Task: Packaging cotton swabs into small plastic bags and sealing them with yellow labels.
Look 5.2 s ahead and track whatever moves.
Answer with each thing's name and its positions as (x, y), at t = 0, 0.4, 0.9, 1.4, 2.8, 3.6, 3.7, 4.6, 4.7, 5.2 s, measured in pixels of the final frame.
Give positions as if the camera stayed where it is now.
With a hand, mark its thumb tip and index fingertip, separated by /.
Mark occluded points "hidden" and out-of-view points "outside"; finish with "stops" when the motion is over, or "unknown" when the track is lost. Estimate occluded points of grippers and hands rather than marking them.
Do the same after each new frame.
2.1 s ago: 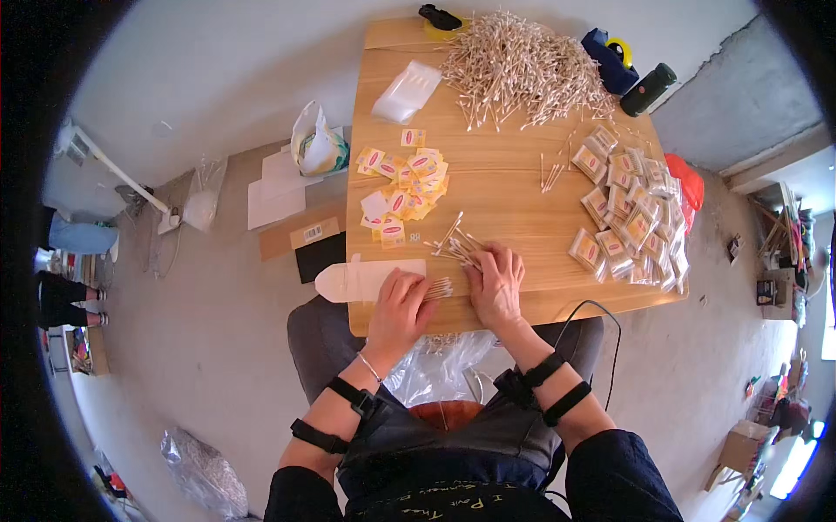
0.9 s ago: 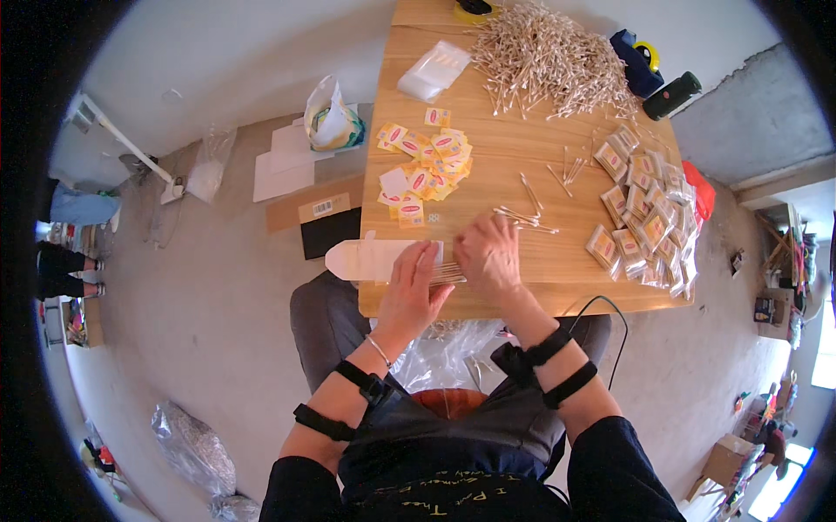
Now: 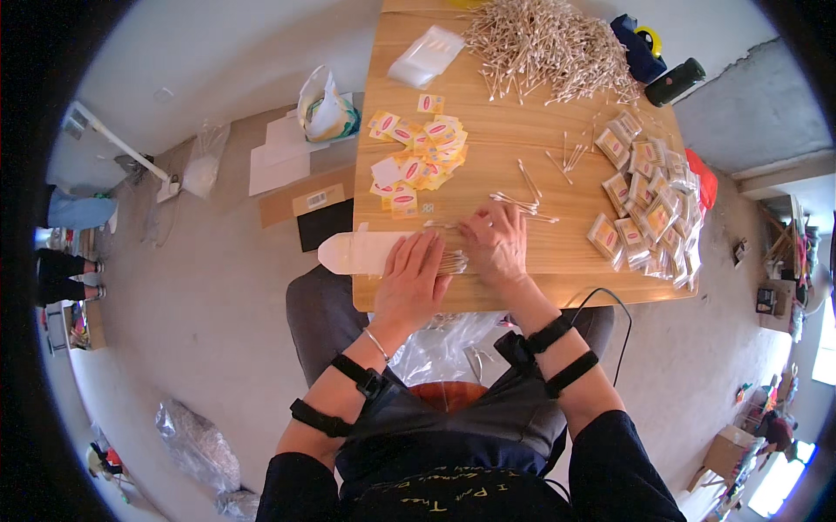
bunch of cotton swabs: (448, 262) (445, 261) (443, 260) (436, 253) (439, 255) (430, 253) (430, 254) (440, 256) (436, 257) (431, 254)
left hand: (446, 277)/(440, 240) (446, 275)/(433, 233) (441, 273)/(427, 231) (402, 257)/(389, 222) (401, 249)/(395, 217) unknown
right hand: (468, 231)/(467, 221) (487, 250)/(484, 233) (489, 243)/(491, 226) (426, 291)/(438, 239) (462, 278)/(462, 267) (419, 284)/(446, 231) (427, 277)/(448, 227) (481, 239)/(473, 207) (479, 240)/(467, 208) (457, 273)/(460, 267)

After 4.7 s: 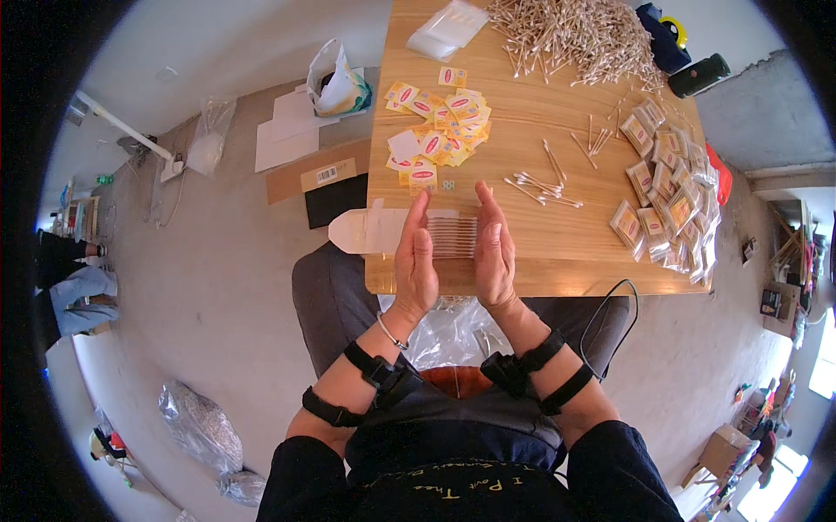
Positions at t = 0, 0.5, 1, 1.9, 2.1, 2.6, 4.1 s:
single cotton swab: hidden (452, 255) (471, 255) (519, 256) (521, 272) (512, 308) (500, 308)
left hand: (422, 247)/(423, 215) (395, 228)/(399, 194) (399, 225)/(401, 194) (492, 287)/(482, 260) (490, 293)/(481, 271) (495, 330)/(491, 298) (472, 306)/(472, 313)
right hand: (500, 222)/(486, 187) (474, 254)/(478, 248) (465, 249)/(465, 244) (512, 263)/(507, 255) (517, 281)/(512, 262) (508, 314)/(519, 308) (508, 330)/(489, 329)

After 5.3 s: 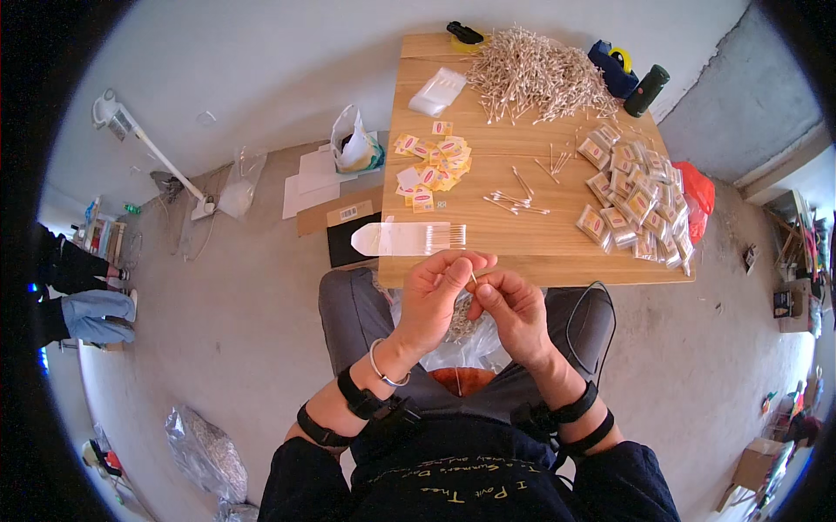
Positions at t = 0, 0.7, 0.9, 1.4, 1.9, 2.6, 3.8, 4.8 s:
single cotton swab: (474, 279) (455, 285) (445, 270) hidden hidden hidden hidden hidden
stack of clear plastic bags: (438, 91) (438, 91) (438, 91) (438, 91) (438, 91) (434, 94) (442, 125) (444, 118)
left hand: (458, 264)/(479, 260) (430, 281)/(427, 262) (420, 256)/(409, 230) (420, 240)/(415, 220) (407, 236)/(408, 218) (414, 243)/(414, 228) (431, 253)/(423, 234) (425, 241)/(417, 226)
right hand: (478, 286)/(467, 288) (467, 291)/(471, 289) (454, 276)/(458, 263) (467, 240)/(476, 211) (464, 197)/(468, 179) (434, 132)/(448, 134) (442, 103)/(453, 97) (465, 148)/(482, 148)

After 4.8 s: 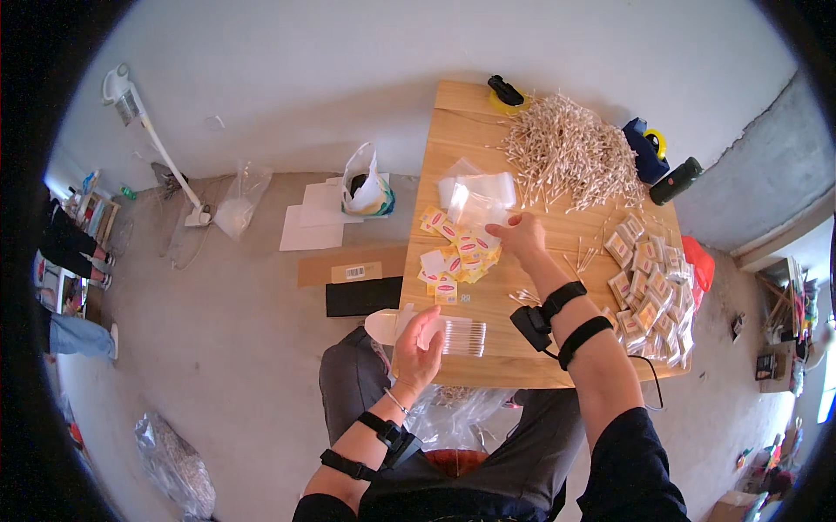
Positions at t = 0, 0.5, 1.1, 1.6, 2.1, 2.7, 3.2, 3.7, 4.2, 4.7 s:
small clear plastic bag: (475, 209) (481, 217) (436, 306) (396, 334) (370, 323) (362, 318) (345, 300) (357, 317) (364, 317) (374, 324)
left hand: (442, 331)/(435, 311) (443, 333)/(436, 313) (444, 344)/(432, 318) (414, 367)/(412, 357) (368, 345)/(360, 338) (371, 340)/(357, 337) (366, 321)/(352, 321) (374, 327)/(361, 331) (386, 332)/(368, 332) (393, 336)/(379, 334)
right hand: (492, 226)/(507, 227) (508, 220)/(504, 228) (457, 325)/(453, 331) (419, 355)/(424, 360) (387, 349)/(402, 347) (389, 345)/(389, 342) (376, 303)/(378, 302) (388, 296)/(383, 297) (395, 305)/(397, 303) (397, 311)/(399, 305)

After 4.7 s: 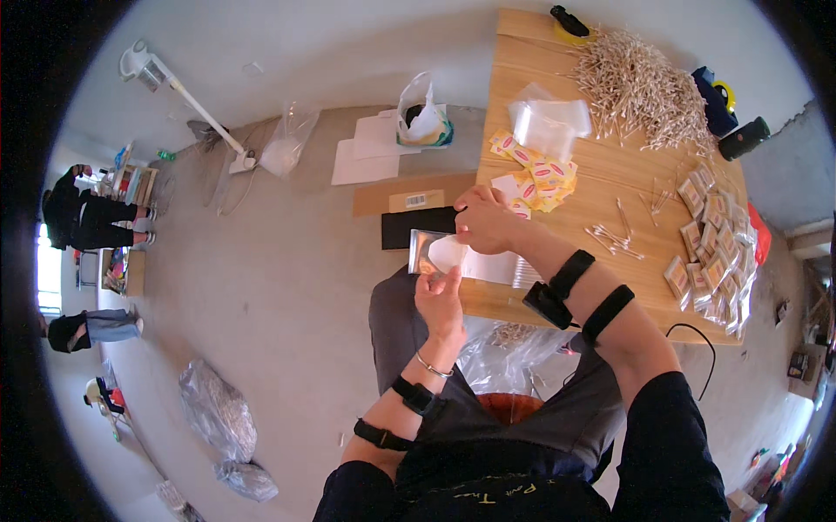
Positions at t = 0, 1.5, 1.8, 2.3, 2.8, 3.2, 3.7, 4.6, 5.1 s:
left hand: (455, 267)/(439, 265) (523, 264)/(496, 223) (505, 254)/(496, 223) (502, 256)/(502, 225) (498, 254)/(500, 222) (495, 252)/(501, 225) (485, 249)/(492, 227) (527, 312)/(515, 275) (532, 307)/(515, 269)
right hand: (460, 239)/(462, 234) (547, 253)/(545, 247) (547, 259)/(548, 237) (560, 249)/(550, 229) (551, 257)/(543, 243) (559, 258)/(549, 237) (502, 307)/(534, 254) (510, 311)/(535, 251) (515, 305)/(535, 252)

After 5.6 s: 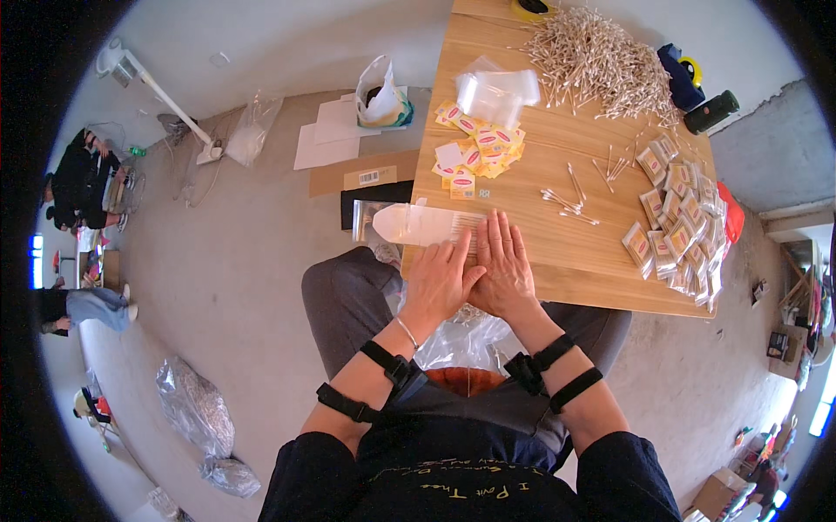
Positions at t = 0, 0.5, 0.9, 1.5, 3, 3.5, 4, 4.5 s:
bunch of cotton swabs: (470, 231) (471, 232) (473, 234) (473, 234) (457, 232) (449, 233) (420, 229) (402, 227)
small clear plastic bag: (379, 222) (379, 222) (379, 222) (379, 222) (379, 222) (395, 224) (405, 227) (398, 226)
left hand: (483, 268)/(464, 231) (475, 261)/(464, 225) (464, 255)/(463, 219) (463, 253)/(458, 224) (429, 218)/(441, 194) (398, 241)/(401, 191) (397, 243)/(405, 204) (380, 204)/(388, 214)
right hand: (463, 274)/(485, 221) (457, 276)/(484, 220) (450, 289)/(483, 220) (447, 288)/(482, 226) unknown

